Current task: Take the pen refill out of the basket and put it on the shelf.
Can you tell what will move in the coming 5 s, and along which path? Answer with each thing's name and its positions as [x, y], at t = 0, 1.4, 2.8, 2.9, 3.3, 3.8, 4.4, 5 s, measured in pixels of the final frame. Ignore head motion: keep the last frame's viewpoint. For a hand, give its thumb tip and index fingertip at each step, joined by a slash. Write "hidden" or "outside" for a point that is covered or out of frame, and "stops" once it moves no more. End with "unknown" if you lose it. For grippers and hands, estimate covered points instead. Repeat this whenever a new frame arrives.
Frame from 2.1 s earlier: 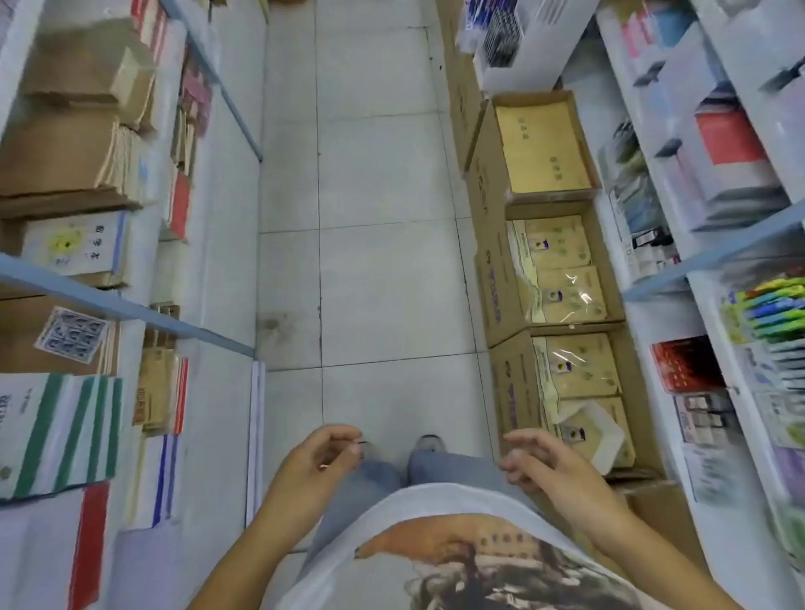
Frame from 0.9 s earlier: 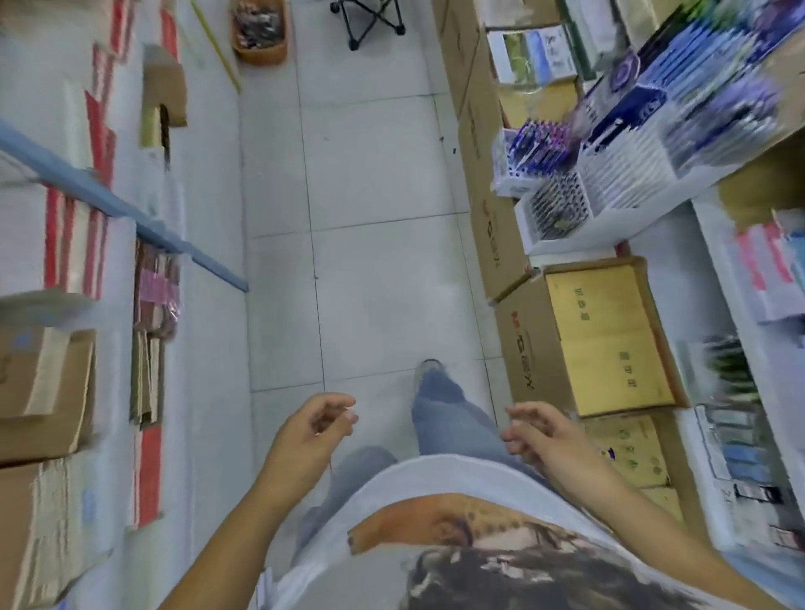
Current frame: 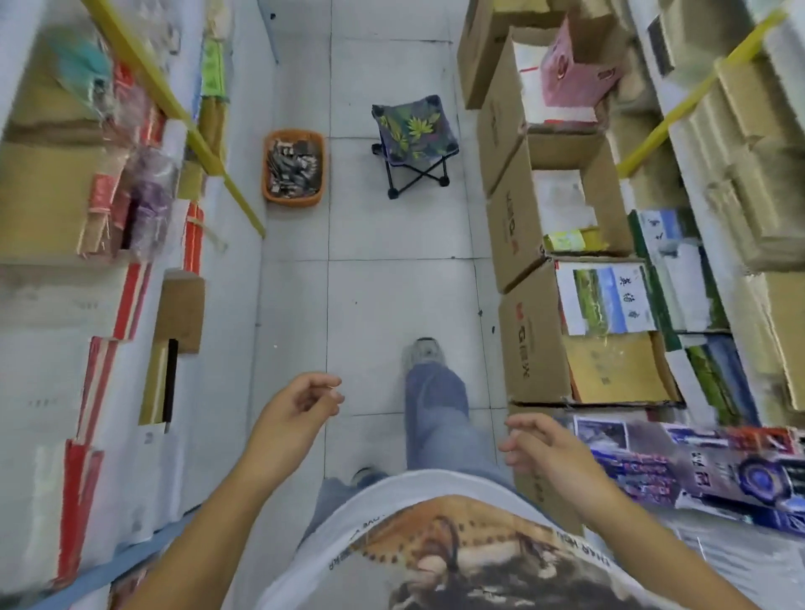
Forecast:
bunch of refill cases: hidden hidden hidden hidden [289, 170] [287, 168] [274, 148] [280, 126]
clear refill case: hidden hidden hidden hidden [282, 148] [279, 142] [269, 134] [265, 113]
left hand: [332, 396]/[338, 386] [260, 14]/[258, 6] [291, 155]/[284, 168] [292, 157]/[282, 169] [291, 163]/[284, 168] [290, 170]/[292, 168] [286, 151]/[284, 153] [284, 122]/[275, 126]
right hand: [516, 436]/[506, 428] outside [289, 142]/[284, 143] [289, 146]/[282, 147] [288, 153]/[278, 145] [285, 147]/[281, 144] [278, 141]/[271, 140] [274, 121]/[266, 121]

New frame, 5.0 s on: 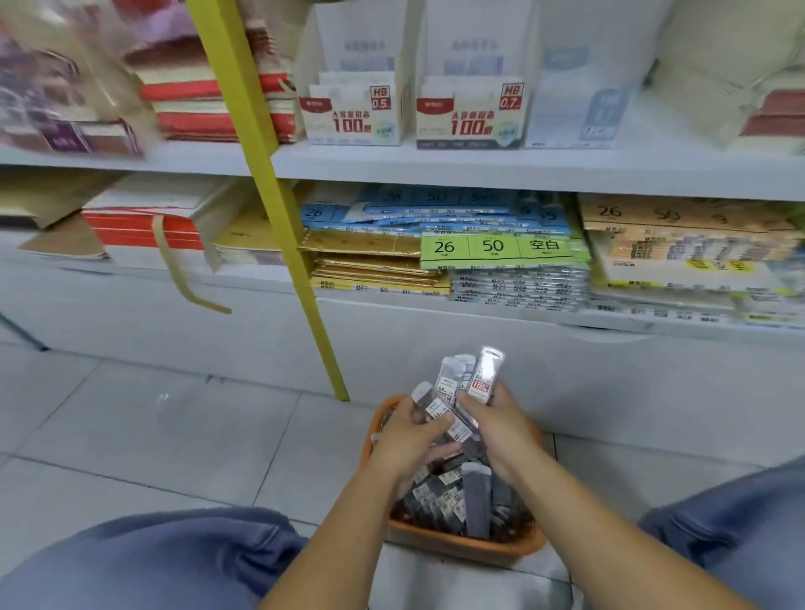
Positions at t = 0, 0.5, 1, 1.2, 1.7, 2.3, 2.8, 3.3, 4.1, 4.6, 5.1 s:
bunch of refill cases: [444, 409] [434, 329] [325, 154] [281, 117] [292, 114] [288, 94] [271, 89] [271, 92] [275, 99] [282, 102] [289, 76]
clear refill case: [483, 379] [476, 296] [406, 62] outside [330, 35] [318, 32] [306, 28] hidden hidden hidden hidden
clear refill case: hidden hidden hidden hidden [305, 128] [309, 108] outside [334, 49] [310, 29] hidden hidden
clear refill case: hidden hidden hidden hidden hidden hidden [267, 86] [271, 91] outside [330, 37] hidden
left hand: [453, 418]/[447, 398] [442, 327]/[442, 311] [337, 139]/[339, 117] [288, 104]/[288, 84] [298, 101]/[295, 84] [303, 87]/[295, 67] [269, 79]/[287, 82] [275, 91]/[286, 86] [284, 104]/[285, 87] [290, 108]/[288, 91] [302, 89]/[300, 65]
right hand: [456, 395]/[460, 379] [446, 310]/[441, 304] [406, 43]/outside outside [327, 15]/outside [291, 13]/[288, 9] outside [326, 27]/outside outside [318, 6]/outside [284, 23]/[268, 13]

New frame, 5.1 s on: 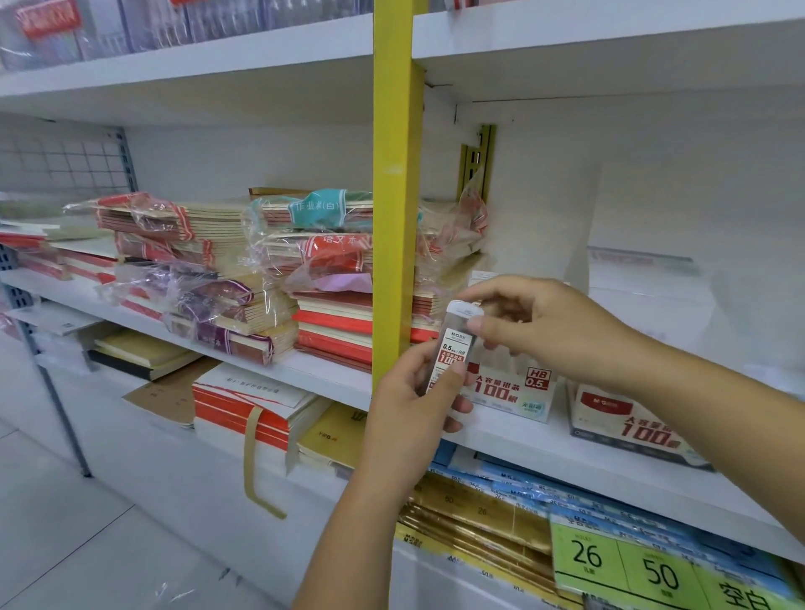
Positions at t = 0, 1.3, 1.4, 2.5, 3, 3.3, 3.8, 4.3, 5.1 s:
bunch of refill cases: hidden hidden hidden outside outside outside [577, 604] [582, 507] [510, 444]
clear refill case: hidden hidden hidden outside outside outside outside [686, 509] [629, 470]
left hand: [458, 360]/[463, 340] [504, 512]/[504, 474] outside/[511, 585] outside outside outside outside/[599, 576] [637, 527]/[615, 476] [542, 466]/[515, 419]
right hand: [465, 316]/[449, 301] [599, 418]/[579, 407] [603, 556]/[588, 550] outside outside outside [667, 604]/[685, 537] [644, 461]/[663, 416] [644, 419]/[624, 390]

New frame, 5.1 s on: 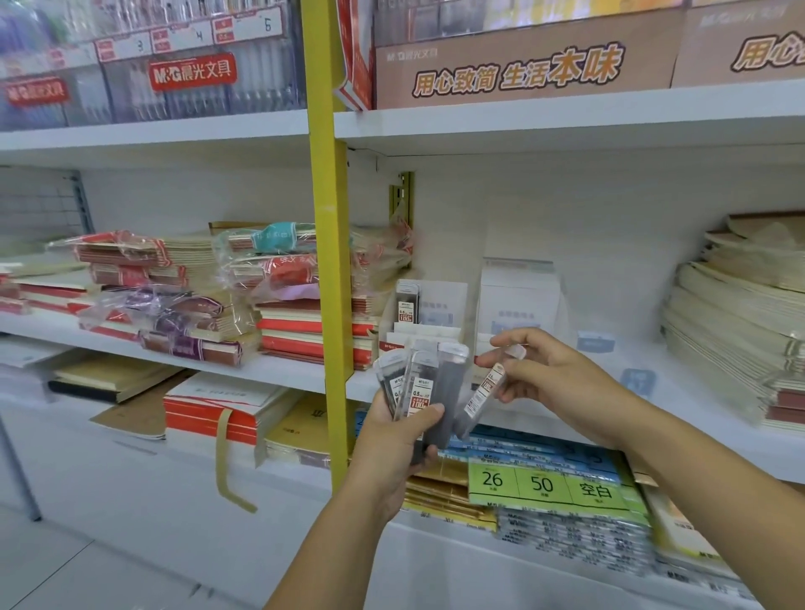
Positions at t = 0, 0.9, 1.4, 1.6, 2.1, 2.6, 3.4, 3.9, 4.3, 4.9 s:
bunch of refill cases: [421, 392] [369, 353] [368, 353] [375, 349] [366, 355] [361, 356] [366, 356] [371, 364] [358, 358] [359, 352]
clear refill case: [487, 391] [431, 283] [424, 308] [424, 308] [424, 308] [424, 308] hidden hidden hidden hidden
clear refill case: [447, 392] [390, 352] [390, 351] [399, 344] [410, 337] [436, 267] hidden hidden hidden hidden
clear refill case: [419, 387] [370, 356] [369, 358] [378, 353] [374, 359] [371, 357] [379, 354] [407, 347] [437, 280] [428, 308]
left hand: [442, 403]/[425, 377] [382, 364]/[364, 343] [385, 363]/[371, 352] [395, 360]/[383, 349] [395, 365]/[389, 348] [386, 362]/[376, 353] [400, 363]/[389, 350] [385, 351]/[404, 345] [371, 359]/[374, 347] [372, 357]/[376, 348]
right hand: [499, 362]/[487, 345] [440, 265]/[438, 254] [432, 282]/[427, 268] [398, 297]/[390, 288] [416, 319]/[403, 309] [445, 246]/[446, 232] [389, 321]/[388, 299] [416, 322]/[416, 307] [448, 252]/[453, 241] [422, 285]/[424, 276]

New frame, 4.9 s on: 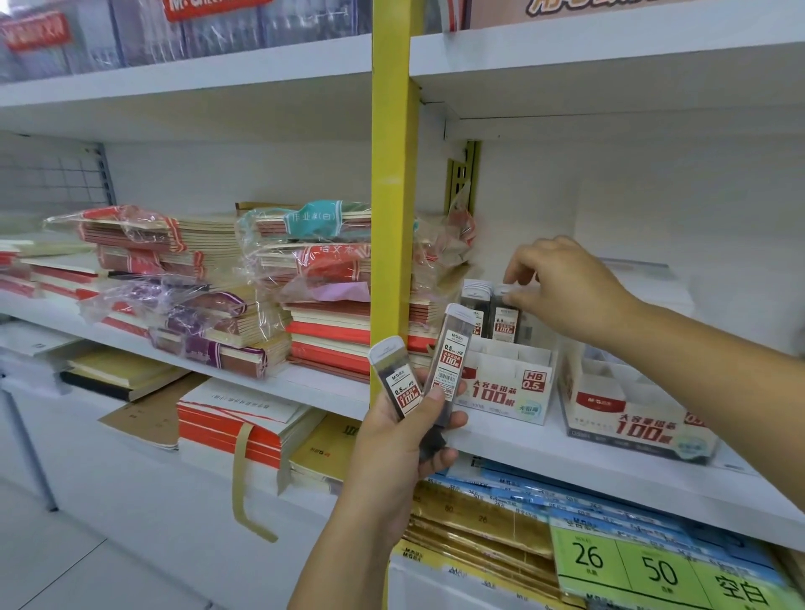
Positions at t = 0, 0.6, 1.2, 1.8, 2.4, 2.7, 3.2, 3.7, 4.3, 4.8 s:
bunch of refill cases: [421, 377] [424, 396] [424, 386] [439, 383] [440, 387] [444, 385] [453, 387] [533, 315] [537, 318] [540, 322]
clear refill case: [449, 358] [474, 363] [509, 302] [504, 318] stops
clear refill case: hidden hidden hidden [449, 380] [554, 279] [538, 315] [537, 321] hidden hidden hidden
left hand: [442, 389]/[441, 371] [464, 392]/[464, 376] [439, 384]/[441, 360] [455, 389]/[456, 371] [445, 378]/[462, 371] [448, 380]/[464, 372] [457, 381]/[471, 373] [495, 373]/[500, 347] [513, 398]/[498, 338] [534, 473]/[530, 440]
right hand: [500, 289]/[503, 277] [477, 327]/[468, 306] [507, 283]/[504, 257] [510, 283]/[499, 275] [568, 251]/[570, 237] [541, 295]/[542, 275] [549, 279]/[543, 271] [555, 263]/[549, 246] [537, 294]/[539, 281] [619, 375]/[597, 371]

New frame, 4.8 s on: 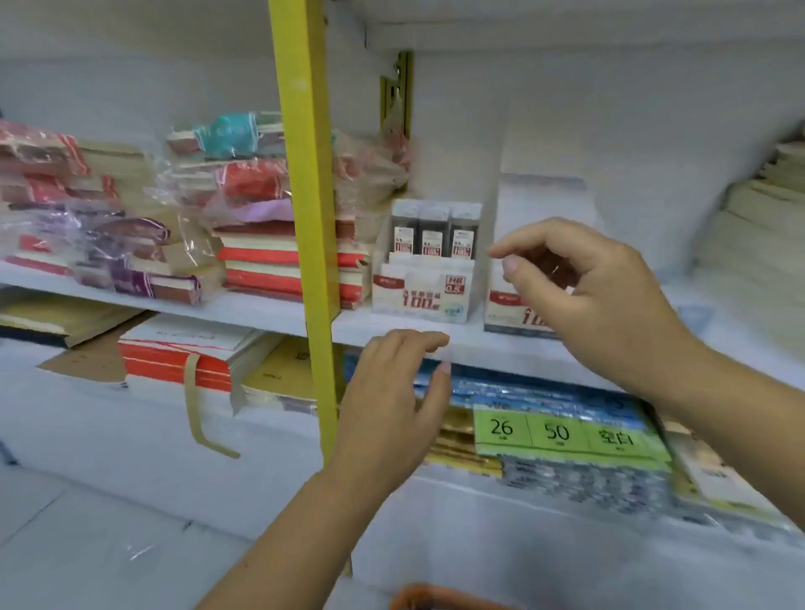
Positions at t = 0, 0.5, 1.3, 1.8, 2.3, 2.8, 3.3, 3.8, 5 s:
bunch of refill cases: hidden hidden outside outside outside [493, 459] [466, 442] [442, 434] [368, 312]
clear refill case: hidden hidden hidden outside outside [523, 441] [505, 431] [518, 422] [465, 216]
left hand: [445, 359]/[447, 336] outside outside outside [495, 609]/outside [533, 457]/[525, 437] [508, 451]/[503, 424] [476, 438]/[472, 416] [398, 305]/[396, 290]
right hand: [506, 261]/[486, 257] outside outside outside [519, 607]/[530, 536] [524, 435]/[534, 375] [508, 424]/[515, 370] [526, 385]/[530, 370] [473, 187]/[467, 172]

